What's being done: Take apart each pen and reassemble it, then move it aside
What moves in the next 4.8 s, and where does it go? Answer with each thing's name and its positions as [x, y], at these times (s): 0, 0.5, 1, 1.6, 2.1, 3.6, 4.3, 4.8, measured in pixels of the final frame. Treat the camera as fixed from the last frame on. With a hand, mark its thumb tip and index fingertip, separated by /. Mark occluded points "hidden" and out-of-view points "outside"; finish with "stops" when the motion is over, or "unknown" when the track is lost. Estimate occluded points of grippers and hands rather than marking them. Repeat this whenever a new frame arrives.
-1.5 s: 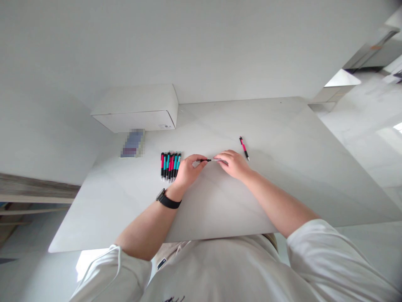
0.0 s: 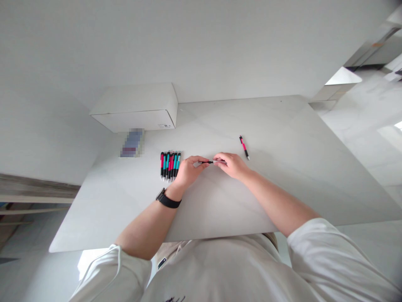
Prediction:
right hand: [215, 164]/[213, 162] [214, 165]/[215, 163] [215, 164]/[214, 162] [215, 166]/[214, 164] [214, 167]/[216, 165] [227, 149]/[220, 152] [220, 155]/[219, 154] [221, 156]/[220, 158]

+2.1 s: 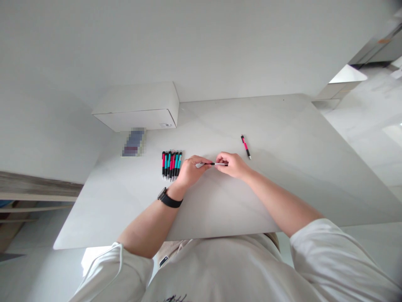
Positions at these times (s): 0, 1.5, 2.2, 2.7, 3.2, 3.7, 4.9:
left hand: [210, 165]/[211, 162] [207, 161]/[206, 159] stops
right hand: [216, 167]/[218, 165] [229, 149]/[221, 151] [222, 154]/[220, 153] [222, 155]/[221, 157] [221, 158]/[221, 153] [221, 156]/[221, 157] [222, 156]/[220, 157]

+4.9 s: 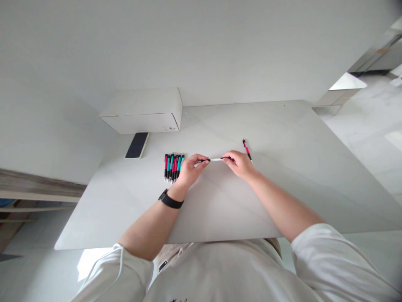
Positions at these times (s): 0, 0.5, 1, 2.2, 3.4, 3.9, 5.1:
white pen with black grip: [214, 159] [214, 159] [233, 158] [235, 157] [256, 152] [251, 154] [249, 150]
left hand: [209, 161]/[207, 159] [208, 161]/[207, 159] [197, 154]/[204, 155] [203, 157]/[208, 160] stops
right hand: [223, 160]/[221, 160] [223, 160]/[222, 158] [235, 146]/[233, 143] [237, 144]/[238, 143] [252, 141]/[252, 141] [251, 148]/[250, 145] [247, 152]/[247, 146]

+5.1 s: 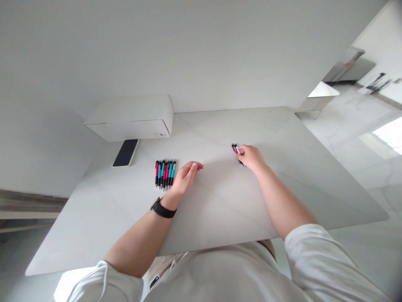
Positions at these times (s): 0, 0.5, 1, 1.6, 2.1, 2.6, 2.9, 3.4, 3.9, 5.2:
teal pen barrel: [173, 169] [173, 169] [172, 167] [202, 177] [210, 163] [210, 164] [210, 165] [207, 164] stops
black pen grip with tip: [171, 181] [171, 181] hidden hidden [196, 164] [194, 165] [194, 166] [194, 166] stops
left hand: [197, 165]/[203, 168] [198, 166]/[203, 166] [175, 167]/[170, 166] [203, 179]/[202, 177] [198, 168]/[197, 160] [197, 167]/[196, 163] [197, 167]/[196, 166] [196, 166]/[195, 165] stops
right hand: [238, 155]/[238, 150] [238, 152]/[240, 146] [218, 167]/[214, 161] [210, 176]/[207, 173] [216, 164]/[215, 163] [215, 165]/[213, 163] [215, 166]/[212, 165] [215, 164]/[214, 165] [217, 161]/[219, 168] [216, 164]/[215, 160]

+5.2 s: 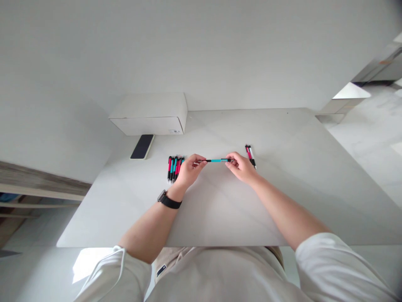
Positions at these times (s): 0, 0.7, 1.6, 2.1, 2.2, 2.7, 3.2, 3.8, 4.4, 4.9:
teal pen barrel: [219, 160] [219, 160] [220, 161] [222, 158] [223, 157] [234, 150] [235, 160] [233, 163] [235, 161] [234, 155]
right hand: [227, 163]/[226, 159] [227, 163]/[227, 160] [227, 163]/[226, 160] [230, 160]/[230, 157] [231, 159]/[231, 156] [244, 149]/[242, 148] [239, 157]/[238, 157] [236, 160]/[234, 160] [237, 158]/[234, 157] [237, 158]/[236, 156]

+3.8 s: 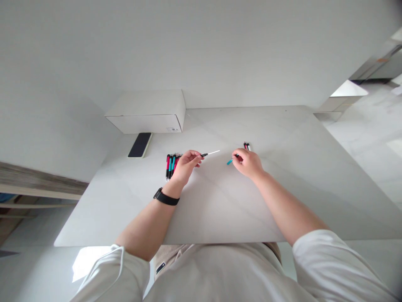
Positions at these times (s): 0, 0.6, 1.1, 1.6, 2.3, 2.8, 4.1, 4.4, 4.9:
teal pen barrel: [232, 161] [233, 159] [233, 153] [236, 150] [234, 164] [232, 164] hidden hidden [232, 167]
black pen grip with tip: [203, 155] [203, 155] [203, 155] [203, 156] [204, 156] [204, 157] [204, 163] stops
white ink refill: [214, 152] [213, 152] [213, 152] [213, 152] [214, 153] [214, 154] [217, 162] stops
left hand: [201, 157]/[200, 156] [201, 156]/[200, 156] [201, 156]/[200, 156] [201, 157]/[200, 156] [202, 157]/[201, 157] [202, 157]/[201, 157] [209, 166]/[210, 163] stops
right hand: [235, 158]/[233, 158] [236, 156]/[232, 155] [236, 156]/[234, 154] [240, 148]/[239, 145] [232, 155]/[233, 157] [235, 161]/[231, 157] [226, 161]/[224, 163] [227, 160]/[226, 162] [227, 157]/[228, 158]

